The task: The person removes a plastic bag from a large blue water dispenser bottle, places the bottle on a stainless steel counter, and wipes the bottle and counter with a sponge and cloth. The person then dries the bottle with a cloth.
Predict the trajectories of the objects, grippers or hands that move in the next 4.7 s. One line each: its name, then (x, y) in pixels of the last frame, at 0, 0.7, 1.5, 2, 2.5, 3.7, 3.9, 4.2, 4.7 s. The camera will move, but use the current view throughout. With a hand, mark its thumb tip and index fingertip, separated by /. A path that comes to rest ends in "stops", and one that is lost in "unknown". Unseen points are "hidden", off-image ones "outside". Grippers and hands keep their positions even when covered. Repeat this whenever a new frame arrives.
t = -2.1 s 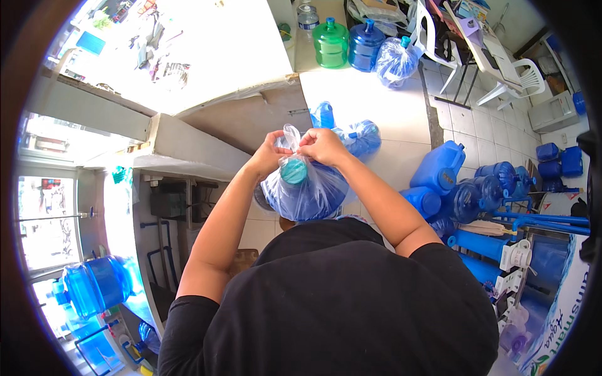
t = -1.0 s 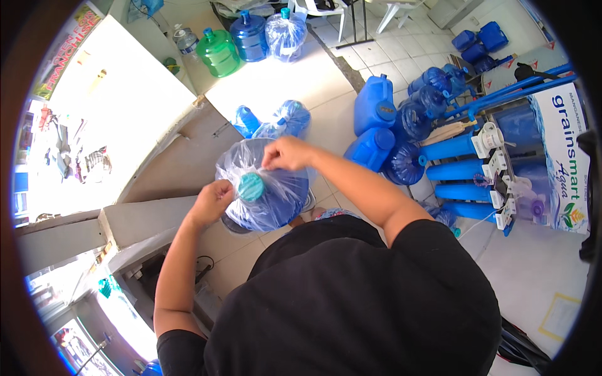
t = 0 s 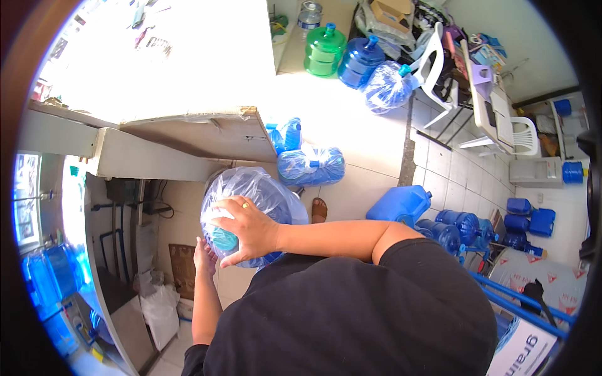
blue water jug with teal cap wrapped in clear plastic bag: (246, 214) (243, 217) (263, 234) (302, 208) (400, 145) (376, 134) (373, 125) (352, 115) (339, 120)
left hand: (198, 236)/(207, 237) (220, 252)/(231, 253) (254, 265)/(265, 259) (275, 249)/(287, 242) (342, 163)/(353, 168) (332, 110)/(323, 116) (337, 110)/(328, 111) (356, 177)/(350, 176) (300, 283)/(290, 286)
right hand: (226, 261)/(213, 220) (250, 247)/(221, 200) (272, 259)/(250, 251) (339, 164)/(320, 148) (438, 117)/(434, 102) (407, 138)/(409, 138) (394, 127)/(400, 129) (349, 114)/(360, 112) (364, 182)/(371, 172)

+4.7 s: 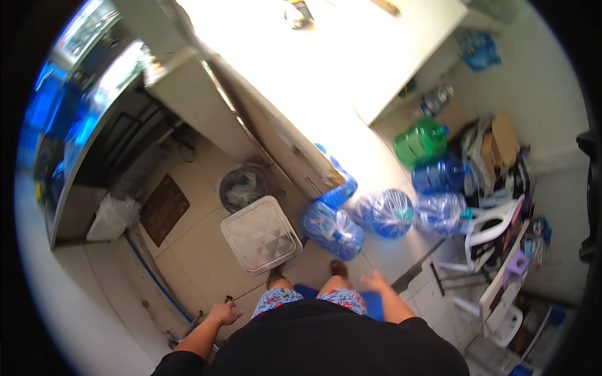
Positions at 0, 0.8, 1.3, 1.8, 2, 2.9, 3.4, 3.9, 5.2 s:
large uncapped bright blue water jug: (55, 105) (55, 105) (55, 105) (55, 105) (55, 105) (55, 105) (56, 102) (48, 118) (48, 126)
left hand: (243, 312)/(233, 305) (197, 303)/(203, 303) (183, 333)/(189, 336) (111, 246)/(110, 256) (72, 184)/(63, 189) (69, 173)/(66, 178) (66, 133)/(69, 135) (60, 135)/(66, 132) (44, 144)/(50, 137)
right hand: (360, 279)/(371, 274) (259, 247)/(268, 234) (141, 194)/(147, 183) (96, 81)/(98, 74) (97, 74)/(97, 70) (76, 46)/(79, 46) unknown

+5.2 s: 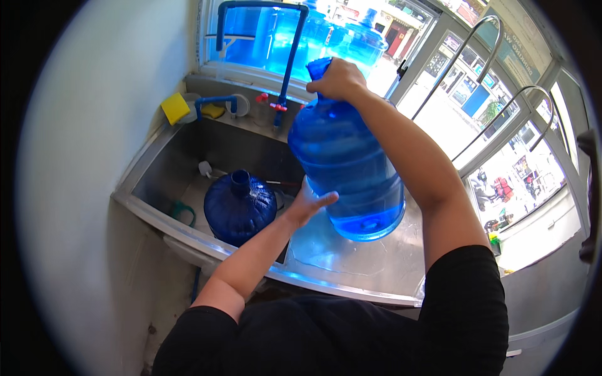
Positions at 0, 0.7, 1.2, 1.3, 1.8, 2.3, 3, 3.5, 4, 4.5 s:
large uncapped bright blue water jug: (346, 164) (347, 161) (381, 170) (393, 176) (398, 189) stops
dark navy ribbed water jug: (240, 207) (240, 207) (240, 207) (240, 207) (240, 207) (240, 207) (240, 207) (240, 207) (234, 206) (194, 182)
left hand: (340, 199)/(319, 167) (343, 187)/(307, 158) (376, 201)/(329, 165) (387, 207)/(340, 165) (374, 219)/(343, 176) (272, 270)/(269, 266) (228, 228)/(220, 213) (206, 218)/(195, 205) (172, 207)/(169, 196) (170, 206)/(169, 195)
right hand: (310, 88)/(327, 80) (311, 88)/(329, 76) (379, 92)/(401, 93) (406, 100)/(422, 109) (479, 125)/(453, 120) (466, 165)/(460, 161) (454, 129)/(457, 130) (292, 222)/(297, 201) (222, 184)/(234, 174) (176, 157)/(192, 147)

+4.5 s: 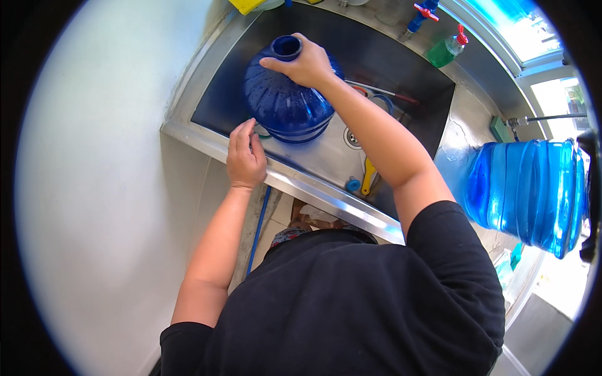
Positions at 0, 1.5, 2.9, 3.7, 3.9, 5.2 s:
large uncapped bright blue water jug: (525, 193) (525, 193) (525, 193) (542, 178) (540, 173) (540, 190)
dark navy ribbed water jug: (290, 94) (266, 95) stops
green sponge: (500, 129) (500, 129) (500, 129) (500, 129) (500, 129) (395, 110)
left hand: (255, 135)/(253, 120) (328, 140)/(315, 147) (488, 210)/(501, 157) (519, 235)/(512, 175) (514, 215)/(508, 165) (428, 133)/(428, 106)
right hand: (262, 65)/(285, 46) (506, 267)/(502, 265) (543, 269)/(551, 262) unknown

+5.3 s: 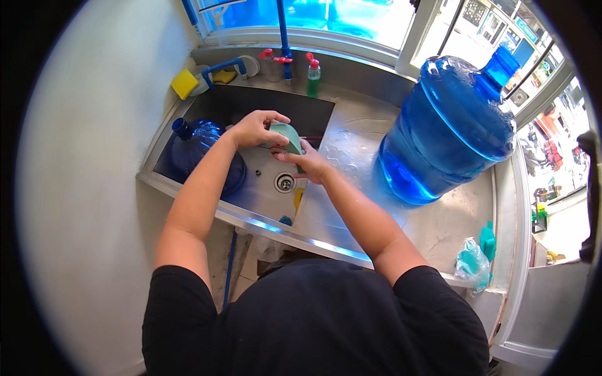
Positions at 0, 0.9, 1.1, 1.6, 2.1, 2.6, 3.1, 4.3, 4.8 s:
green sponge: (287, 139) (281, 164) (271, 179) (400, 207) (460, 224) (488, 205) (417, 232) (403, 216) (336, 191)
left hand: (283, 139)/(285, 120) (291, 142)/(289, 153) (286, 139)/(287, 150) (243, 161)/(244, 156) (229, 185)/(229, 178) (221, 184)/(220, 182) (219, 185)/(217, 186) (233, 191)/(232, 190) (233, 191)/(233, 191)
right hand: (281, 158)/(292, 144) (266, 171)/(272, 175) (255, 175)/(266, 177) (396, 204)/(407, 205) (453, 236)/(462, 228) (479, 216)/(483, 213) (427, 241)/(429, 227) (392, 225)/(408, 216) (320, 199)/(338, 191)

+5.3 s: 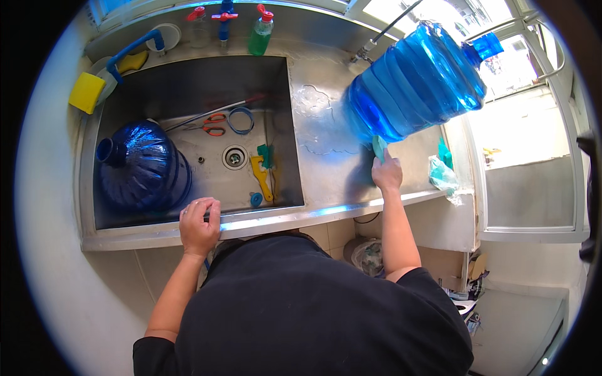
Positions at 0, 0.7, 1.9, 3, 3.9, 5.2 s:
green sponge: (379, 148) (295, 112) (293, 67) (260, 158) (236, 163) (292, 56)
left hand: (216, 205)/(214, 204) (217, 207)/(214, 207) (216, 208)/(208, 206) (268, 133)/(262, 143) (222, 134)/(229, 138) (218, 201)/(212, 200)
right hand: (374, 157)/(383, 148) (304, 122)/(306, 113) (301, 77)/(304, 69) (237, 174)/(240, 177) (234, 182)/(244, 157) (304, 69)/(300, 61)

